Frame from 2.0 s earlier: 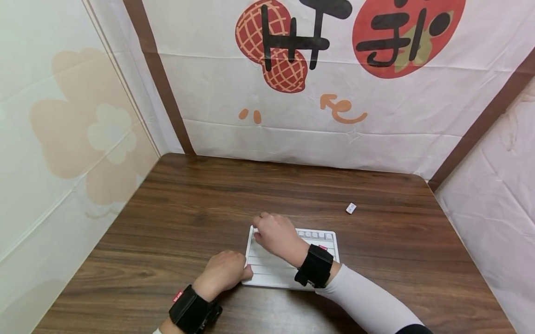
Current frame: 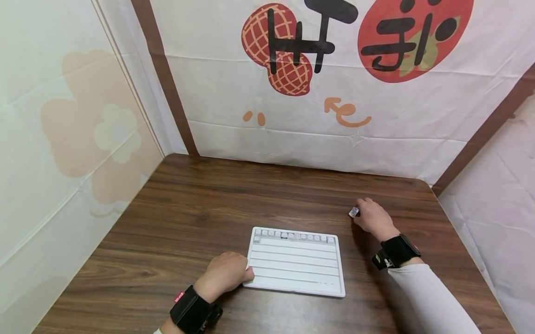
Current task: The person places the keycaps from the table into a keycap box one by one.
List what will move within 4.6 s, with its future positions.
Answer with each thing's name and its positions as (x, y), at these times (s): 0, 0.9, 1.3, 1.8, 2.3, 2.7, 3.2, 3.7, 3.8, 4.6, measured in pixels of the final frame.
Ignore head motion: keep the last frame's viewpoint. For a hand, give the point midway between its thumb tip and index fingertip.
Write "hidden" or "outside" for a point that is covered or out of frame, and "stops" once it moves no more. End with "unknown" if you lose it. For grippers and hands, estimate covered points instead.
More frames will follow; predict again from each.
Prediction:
small white keycap: (355, 211) (357, 212) (360, 211) (352, 205) (331, 209) (309, 217) (285, 228) (265, 237) stops
right hand: (344, 213) (346, 213) (348, 212) (338, 207) (317, 210) (296, 220) (271, 231) (255, 239) stops

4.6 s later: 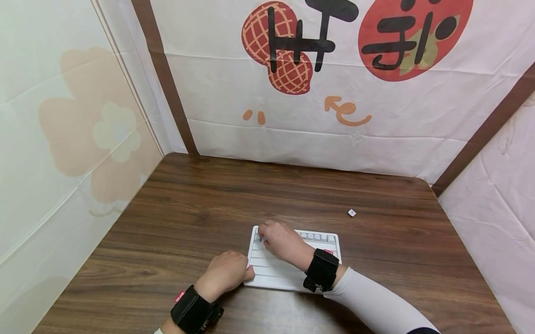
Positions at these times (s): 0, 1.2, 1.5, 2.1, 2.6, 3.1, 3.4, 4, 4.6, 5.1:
small white keycap: (352, 212) (352, 212) (352, 212) (352, 212) (352, 212) (353, 214) (354, 214) (350, 211) (339, 213) (318, 218)
right hand: (252, 240) (281, 226) (295, 219) (329, 214) (337, 212) (338, 215) (340, 215) (338, 211) (325, 215) (305, 221)

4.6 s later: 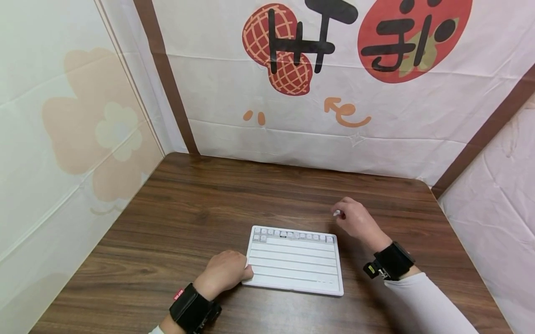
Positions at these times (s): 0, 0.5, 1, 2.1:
small white keycap: (337, 213) (316, 218) (293, 226) (271, 238)
right hand: (324, 215) (303, 221) (280, 229) (260, 239)

